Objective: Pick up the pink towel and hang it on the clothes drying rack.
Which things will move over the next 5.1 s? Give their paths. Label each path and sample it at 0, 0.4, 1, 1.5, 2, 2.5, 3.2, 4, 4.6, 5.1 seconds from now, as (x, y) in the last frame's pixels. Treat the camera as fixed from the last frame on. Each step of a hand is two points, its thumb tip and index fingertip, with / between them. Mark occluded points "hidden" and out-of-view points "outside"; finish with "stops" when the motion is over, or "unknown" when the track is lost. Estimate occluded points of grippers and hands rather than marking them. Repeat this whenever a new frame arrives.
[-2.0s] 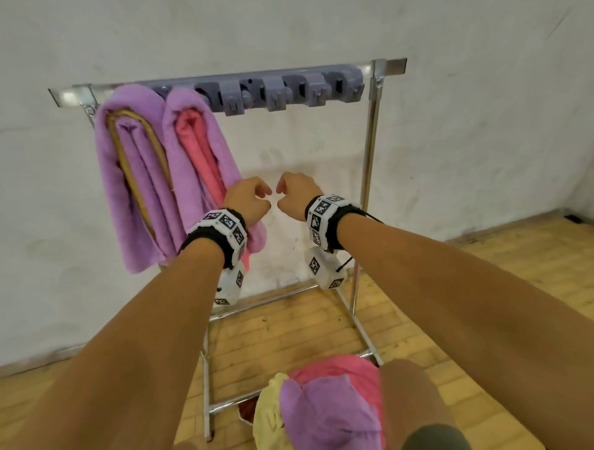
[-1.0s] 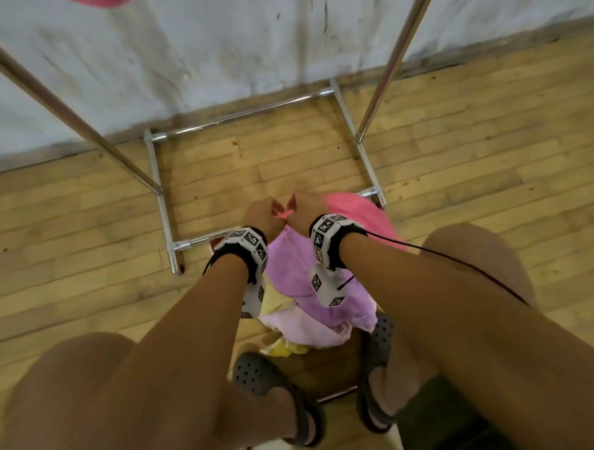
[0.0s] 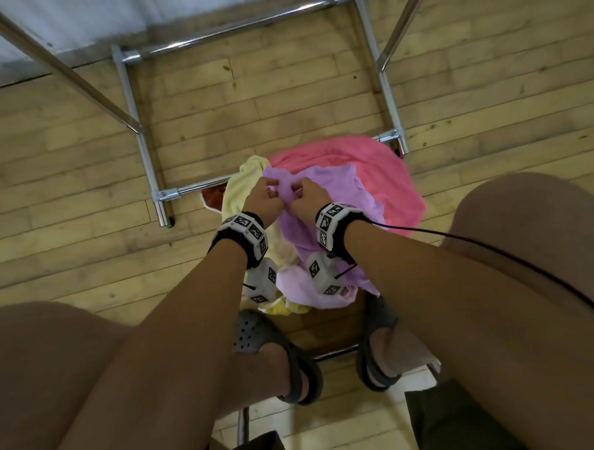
purple towel: (302, 232) (318, 240) (348, 347) (316, 294) (301, 245) (324, 271) (310, 284) (302, 272) (305, 264) (308, 292)
left hand: (282, 206)/(280, 187) (289, 180)/(293, 162) (266, 105)/(289, 19) (272, 82)/(257, 72) (216, 42)/outside (250, 65)/(244, 49) (302, 113)/(312, 65) (281, 43)/(265, 54) (273, 36)/(253, 18) (304, 56)/(289, 85)
right hand: (288, 201)/(289, 192) (291, 159)/(294, 143) (287, 73)/outside (288, 100)/outside (271, 62)/(284, 60) (280, 74)/(290, 47) (271, 70)/(272, 33) (288, 67)/(273, 20) (284, 60)/(286, 19) (305, 35)/(279, 5)

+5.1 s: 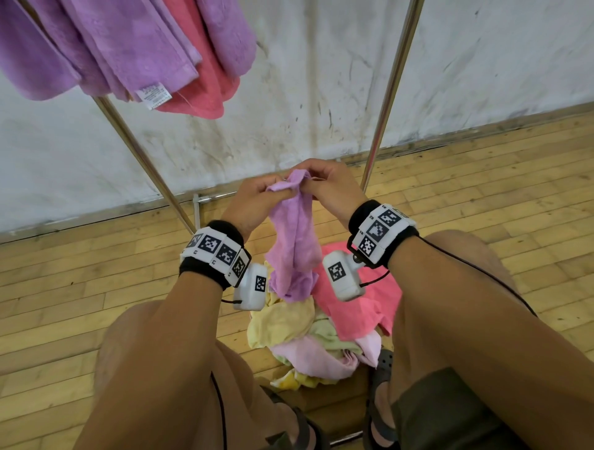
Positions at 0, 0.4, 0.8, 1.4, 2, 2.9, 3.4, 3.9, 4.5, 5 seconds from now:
purple towel: (293, 238) (287, 229) (296, 237) (289, 237) (286, 233) (299, 252) (297, 253) (295, 253) (295, 227) (283, 172)
left hand: (296, 190)/(292, 198) (284, 176)/(277, 180) (299, 207)/(300, 189) (293, 207)/(288, 181) (288, 198)/(279, 177) (291, 201)/(296, 203) (288, 194)/(290, 197) (281, 195)/(288, 193) (299, 165)/(283, 176) (285, 43)/(262, 49)
right hand: (297, 185)/(289, 178) (293, 202)/(295, 201) (295, 182)/(294, 177) (297, 192)/(295, 189) (296, 208)/(299, 207) (296, 198)/(293, 193) (292, 196)/(287, 190) (287, 209)/(281, 192) (301, 145)/(294, 136) (304, 3)/outside

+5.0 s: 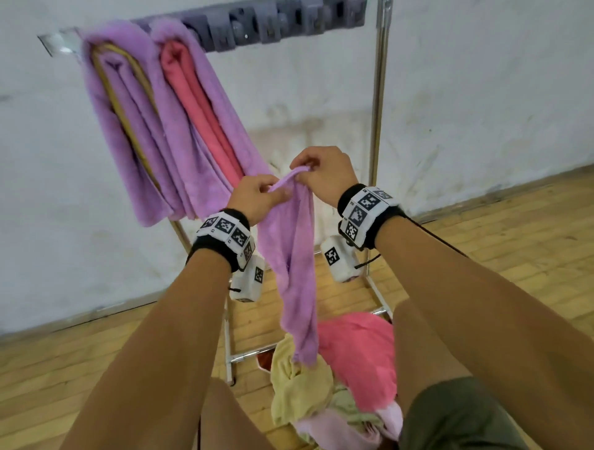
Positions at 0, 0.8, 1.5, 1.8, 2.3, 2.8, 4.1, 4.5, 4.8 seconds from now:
purple towel: (293, 260) (302, 197) (261, 193) (274, 193) (275, 159) (269, 150) (267, 151) (255, 128) (260, 146)
left hand: (291, 192)/(279, 198) (230, 64)/(248, 58) (202, 35)/(212, 42) (216, 30)/(219, 21) outside outside (208, 5)/(194, 7) (211, 24)/outside (224, 28)/(212, 1)
right hand: (300, 175)/(291, 168) (279, 51)/(251, 62) (225, 39)/(223, 41) (231, 5)/(225, 6) (228, 9)/(232, 10) (229, 22)/(237, 43) (234, 32)/(232, 28) (233, 49)/(228, 39) (223, 23)/(231, 13)

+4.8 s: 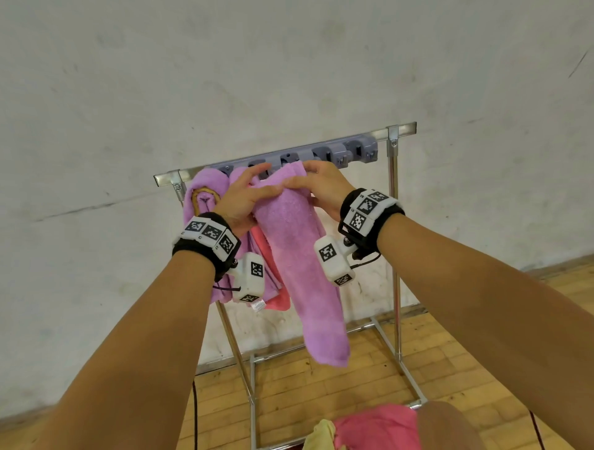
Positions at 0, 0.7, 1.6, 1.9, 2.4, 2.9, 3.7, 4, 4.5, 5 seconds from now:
purple towel: (302, 255) (301, 229) (263, 229) (239, 226) (233, 225) (242, 234) (244, 240) (240, 242) (244, 241) (242, 237)
left hand: (282, 185)/(275, 167) (265, 205)/(271, 196) (230, 164)/(229, 166) (209, 160)/(215, 159) (215, 168)/(216, 167) (230, 176)/(226, 186) (239, 204)/(228, 188) (239, 213)/(226, 185) (248, 207)/(230, 188) (245, 185)/(234, 170)
right hand: (282, 182)/(286, 171) (284, 175)/(288, 169) (254, 182)/(260, 176) (260, 161)/(256, 156) (261, 165)/(253, 157) (259, 180)/(256, 175) (237, 212)/(255, 174) (237, 211)/(254, 173) (253, 215)/(251, 172) (255, 189)/(258, 168)

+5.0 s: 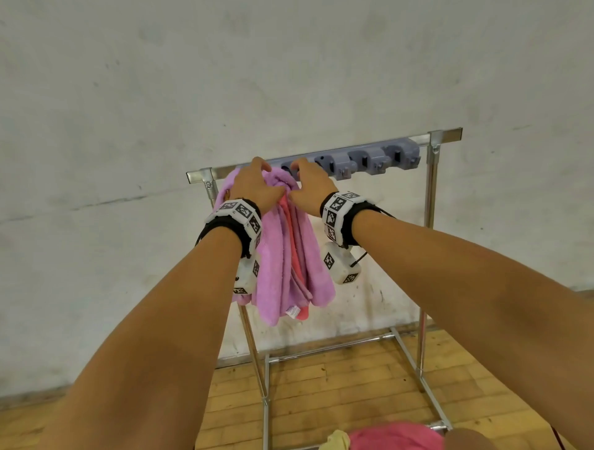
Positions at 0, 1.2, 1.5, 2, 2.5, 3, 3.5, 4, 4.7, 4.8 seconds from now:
purple towel: (272, 241) (276, 304) stops
pink towel: (394, 437) (394, 437) (394, 437) (394, 437) (388, 412) (382, 397) (375, 406) (366, 429) (363, 412) (362, 412)
left hand: (279, 188)/(269, 172) (357, 381)/(356, 373) (361, 418)/(360, 410) outside outside outside (369, 411)/(368, 404) (351, 377)/(356, 366) (353, 377)/(352, 361) (351, 368)/(347, 363)
right hand: (289, 192)/(292, 170) (362, 381)/(363, 370) (369, 419)/(369, 410) outside outside (388, 449)/(385, 448) (365, 409)/(367, 402) (353, 396)/(351, 377) (348, 363)/(352, 366) (347, 360)/(353, 362)

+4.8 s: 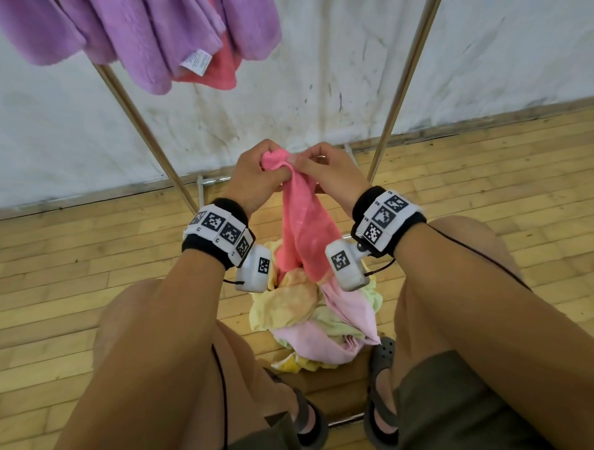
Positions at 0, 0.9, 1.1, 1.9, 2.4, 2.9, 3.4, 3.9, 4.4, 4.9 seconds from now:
pink towel: (303, 221) (308, 222) (310, 224) (311, 223) (311, 218) (321, 234) (320, 234) (327, 218) (316, 136) (338, 37)
left hand: (293, 172)/(288, 164) (294, 160)/(294, 161) (306, 178)/(305, 166) (311, 193)/(308, 167) (295, 169)/(296, 159) (302, 192)/(302, 184) (290, 181)/(301, 176) (302, 137)/(297, 151) outside outside
right hand: (287, 158)/(297, 165) (305, 184)/(307, 182) (313, 167)/(311, 160) (307, 159)/(309, 162) (306, 188)/(304, 185) (307, 182)/(306, 182) (297, 197)/(300, 185) (310, 129)/(295, 126) outside outside

